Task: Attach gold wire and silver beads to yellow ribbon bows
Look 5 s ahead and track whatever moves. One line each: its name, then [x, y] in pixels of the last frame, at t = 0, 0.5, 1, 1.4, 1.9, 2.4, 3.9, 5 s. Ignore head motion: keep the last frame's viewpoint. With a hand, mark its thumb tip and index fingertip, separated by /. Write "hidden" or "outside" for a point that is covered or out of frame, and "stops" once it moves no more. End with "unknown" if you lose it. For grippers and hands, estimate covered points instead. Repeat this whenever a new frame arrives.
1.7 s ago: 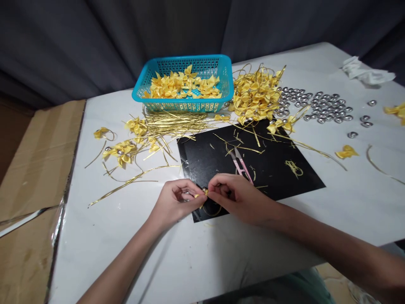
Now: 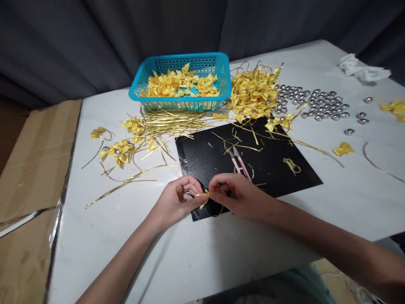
thin gold wire strand: [214, 208] [225, 183] [250, 195] [209, 200] [209, 200] [210, 199] [209, 202] [207, 208]
left hand: [209, 196]/[200, 195] [204, 195]/[191, 192] [201, 193]/[184, 194] [199, 192]/[180, 193] [197, 192]/[179, 193] [197, 191]/[178, 193] [196, 193]/[176, 195] [196, 195]/[176, 196]
right hand: [209, 195]/[213, 200] [242, 153]/[234, 139] [401, 150]/[341, 144] [211, 199]/[216, 211] [215, 199]/[218, 210] [216, 201]/[219, 210] [215, 202]/[217, 210] [213, 202]/[211, 211]

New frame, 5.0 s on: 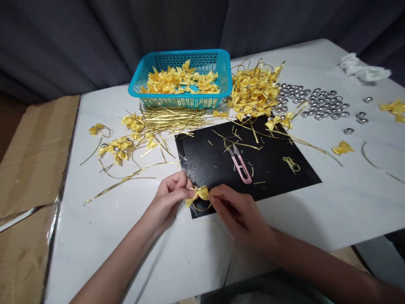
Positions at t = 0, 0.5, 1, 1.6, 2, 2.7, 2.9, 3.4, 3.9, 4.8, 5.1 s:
yellow ribbon bow: [200, 194] [200, 197] [201, 199] [201, 196] [202, 198] [203, 198] [204, 199] stops
thin gold wire strand: [207, 205] [206, 208] [206, 212] [207, 210] [207, 211] [209, 210] [210, 211] [209, 213] [209, 213] stops
left hand: [196, 193]/[176, 193] [197, 195]/[178, 195] [199, 197]/[179, 197] [199, 195]/[179, 195] [199, 197]/[180, 196] [199, 198]/[193, 196] [200, 198]/[199, 195] [203, 198]/[202, 195] [204, 196]/[203, 193] [204, 198]/[205, 196] [206, 199]/[207, 197]

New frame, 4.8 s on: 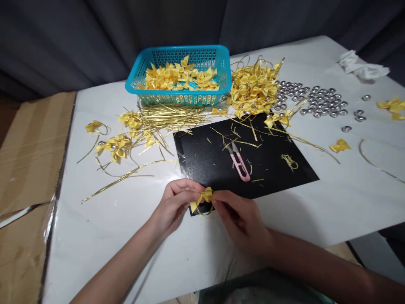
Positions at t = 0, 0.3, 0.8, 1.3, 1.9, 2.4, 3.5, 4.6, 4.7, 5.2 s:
thin gold wire strand: [208, 211] [207, 213] [205, 209] [203, 211] [208, 204] [208, 210] [226, 183] [215, 194] [212, 196] [214, 198]
left hand: [202, 195]/[203, 193] [204, 196]/[205, 194] [202, 194]/[190, 192] [206, 195]/[187, 192] [202, 191]/[183, 189] [205, 196]/[186, 190] [207, 200]/[189, 194] [205, 196]/[187, 192] [204, 196]/[187, 191] [203, 192]/[184, 190]
right hand: [216, 202]/[212, 210] [215, 203]/[211, 210] [212, 204]/[207, 209] [212, 203]/[206, 208] [217, 190]/[215, 186] [202, 189]/[206, 196] [238, 136]/[239, 149] [216, 174]/[218, 178] [212, 191]/[215, 196] [216, 198]/[218, 188]

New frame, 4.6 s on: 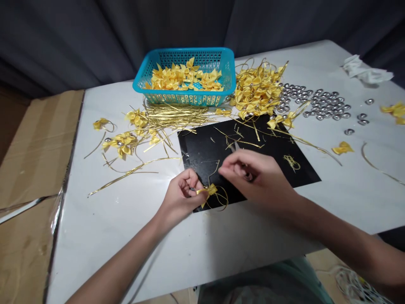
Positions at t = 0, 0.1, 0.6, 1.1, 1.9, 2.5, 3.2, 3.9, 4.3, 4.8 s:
thin gold wire strand: [218, 191] [215, 192] [218, 194] [221, 191] [219, 199] [222, 194] [222, 198] [212, 195] stops
right hand: [220, 171]/[222, 175] [216, 187]/[219, 192] [219, 194]/[221, 186] [224, 191]/[230, 197] [235, 216]/[232, 221] [227, 186]/[232, 195] [206, 176]/[213, 188] [217, 191]/[214, 192] [217, 189]/[213, 193] [218, 190]/[214, 190]

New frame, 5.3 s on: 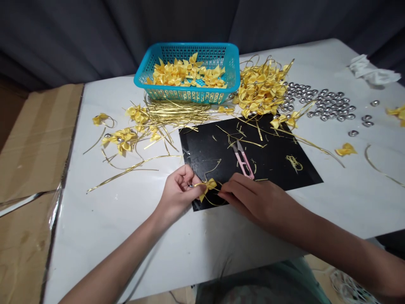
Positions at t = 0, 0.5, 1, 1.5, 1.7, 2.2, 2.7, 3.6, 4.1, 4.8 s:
right hand: [223, 195]/[225, 196] [235, 204]/[231, 203] [222, 195]/[222, 194] [225, 192]/[225, 196] [233, 198]/[228, 198] [251, 212]/[250, 219] [222, 194]/[223, 199] [249, 202]/[250, 205] [217, 190]/[215, 196] [215, 179]/[219, 184]

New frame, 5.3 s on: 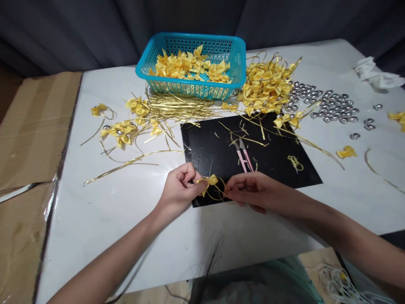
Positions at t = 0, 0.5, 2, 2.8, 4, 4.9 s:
thin gold wire strand: [220, 191] [228, 183] [218, 192] [219, 192] [222, 183] [258, 178]
left hand: [206, 182]/[187, 182] [207, 184]/[186, 184] [205, 182]/[183, 182] [206, 184]/[184, 182] [201, 176]/[179, 178] [204, 183]/[185, 184]
right hand: [224, 193]/[224, 197] [244, 180]/[247, 191] [203, 168]/[207, 176] [202, 179]/[209, 179] [246, 195]/[243, 200] [322, 157]/[325, 164]

